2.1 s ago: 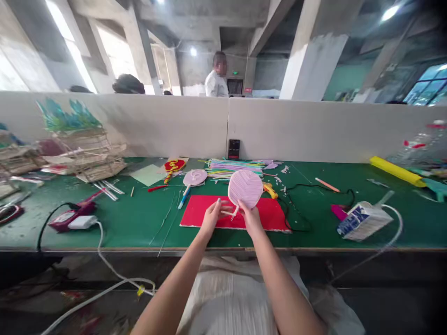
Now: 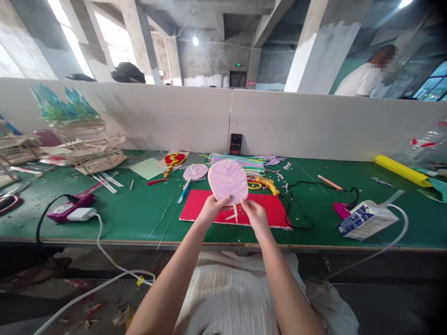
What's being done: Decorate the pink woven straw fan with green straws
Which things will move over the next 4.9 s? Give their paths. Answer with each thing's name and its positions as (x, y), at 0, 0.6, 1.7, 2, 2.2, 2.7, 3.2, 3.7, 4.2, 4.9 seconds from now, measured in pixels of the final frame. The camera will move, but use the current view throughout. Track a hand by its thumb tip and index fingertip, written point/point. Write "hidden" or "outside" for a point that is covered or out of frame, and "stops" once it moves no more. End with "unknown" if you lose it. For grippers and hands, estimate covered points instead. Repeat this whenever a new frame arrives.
large pink woven fan: (228, 181) (228, 186) (220, 185) (219, 185) (220, 185) (211, 174) (211, 179) stops
yellow hot glue gun: (269, 183) (269, 183) (268, 183) (268, 181) (276, 174) (260, 173) (252, 183) (247, 185) stops
left hand: (231, 198)/(231, 195) (236, 207)/(236, 198) (226, 198)/(225, 192) (226, 198)/(224, 192) (227, 196)/(225, 191) (218, 181)/(216, 179) (218, 185)/(217, 182) (215, 184)/(215, 183) (219, 186)/(218, 182) (220, 186)/(218, 182)
right hand: (241, 201)/(240, 206) (243, 201)/(242, 205) (264, 186)/(273, 188) (268, 185)/(272, 188) (275, 182)/(280, 181) (255, 181)/(259, 185) (244, 192)/(252, 191) (242, 195)/(249, 192) stops

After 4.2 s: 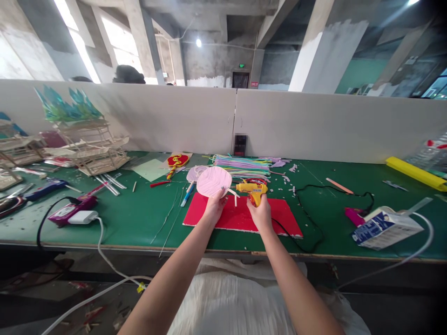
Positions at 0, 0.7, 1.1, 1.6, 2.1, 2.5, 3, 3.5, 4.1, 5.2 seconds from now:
large pink woven fan: (214, 182) (214, 182) (213, 182) (213, 182) (213, 182) (212, 181) (211, 181) (211, 181) (220, 181) (230, 184)
yellow hot glue gun: (254, 189) (253, 190) (253, 189) (253, 189) (253, 190) (253, 190) (253, 190) (253, 190) (288, 184) (294, 198)
left hand: (224, 189)/(222, 185) (225, 189)/(223, 184) (225, 189)/(223, 184) (225, 189)/(221, 183) (226, 189)/(222, 183) (226, 189)/(220, 180) (225, 189)/(220, 181) (226, 189)/(221, 181) (229, 192)/(226, 185) (238, 198)/(235, 189)
right hand: (248, 199)/(254, 196) (249, 200)/(255, 195) (250, 200)/(254, 195) (250, 200)/(254, 194) (250, 200)/(254, 194) (249, 200)/(254, 196) (248, 201)/(253, 197) (248, 201)/(253, 198) (279, 192)/(287, 193) (248, 197)/(249, 202)

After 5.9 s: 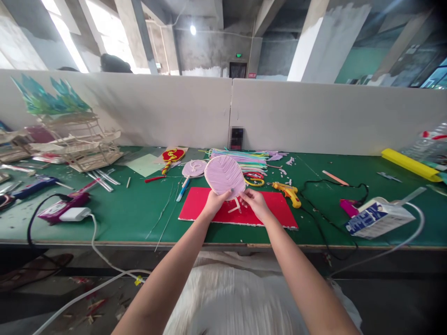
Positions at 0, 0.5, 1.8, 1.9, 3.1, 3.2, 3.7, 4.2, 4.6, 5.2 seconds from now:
large pink woven fan: (225, 177) (225, 178) (223, 176) (223, 176) (226, 177) (227, 177) (227, 177) (226, 177) (215, 175) (210, 176)
left hand: (232, 190)/(230, 183) (233, 190)/(230, 182) (232, 189)/(228, 182) (232, 189)/(228, 182) (233, 191)/(230, 183) (233, 191)/(230, 183) (234, 192)/(231, 184) (233, 192)/(231, 184) (225, 185)/(222, 179) (223, 183)/(222, 187)
right hand: (241, 193)/(243, 198) (240, 195)/(240, 196) (241, 194)/(240, 194) (242, 194)/(240, 193) (242, 194)/(240, 193) (241, 195)/(239, 193) (241, 196)/(239, 193) (241, 195)/(240, 193) (248, 188)/(242, 195) (234, 201)/(233, 191)

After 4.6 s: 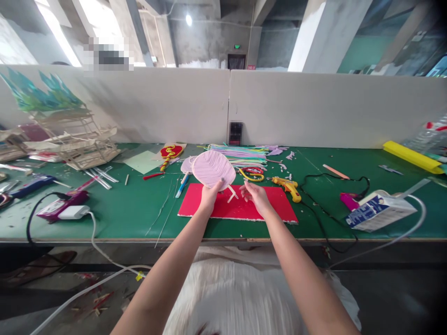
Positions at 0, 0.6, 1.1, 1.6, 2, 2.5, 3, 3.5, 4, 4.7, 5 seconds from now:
left hand: (224, 180)/(220, 175) (221, 179)/(221, 183) (223, 179)/(221, 184) (227, 182)/(224, 175) (229, 185)/(229, 177) (226, 183)/(224, 176) (225, 183)/(224, 175) (226, 182)/(221, 172) (232, 187)/(232, 181) stops
right hand: (247, 183)/(242, 190) (233, 196)/(231, 187) (236, 194)/(231, 187) (235, 194)/(232, 188) (237, 193)/(233, 188) (236, 194)/(233, 186) (236, 193)/(233, 186) (242, 187)/(237, 189) stops

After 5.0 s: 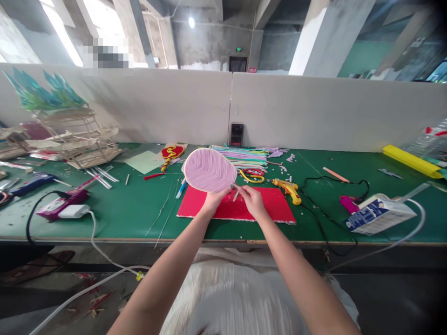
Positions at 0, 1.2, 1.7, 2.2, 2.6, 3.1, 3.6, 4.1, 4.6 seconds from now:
right hand: (241, 188)/(235, 193) (237, 190)/(232, 194) (239, 193)/(231, 187) (234, 194)/(231, 191) (235, 195)/(233, 186) (237, 191)/(236, 192) (241, 188)/(239, 194) (240, 189)/(248, 183) (244, 190)/(239, 186)

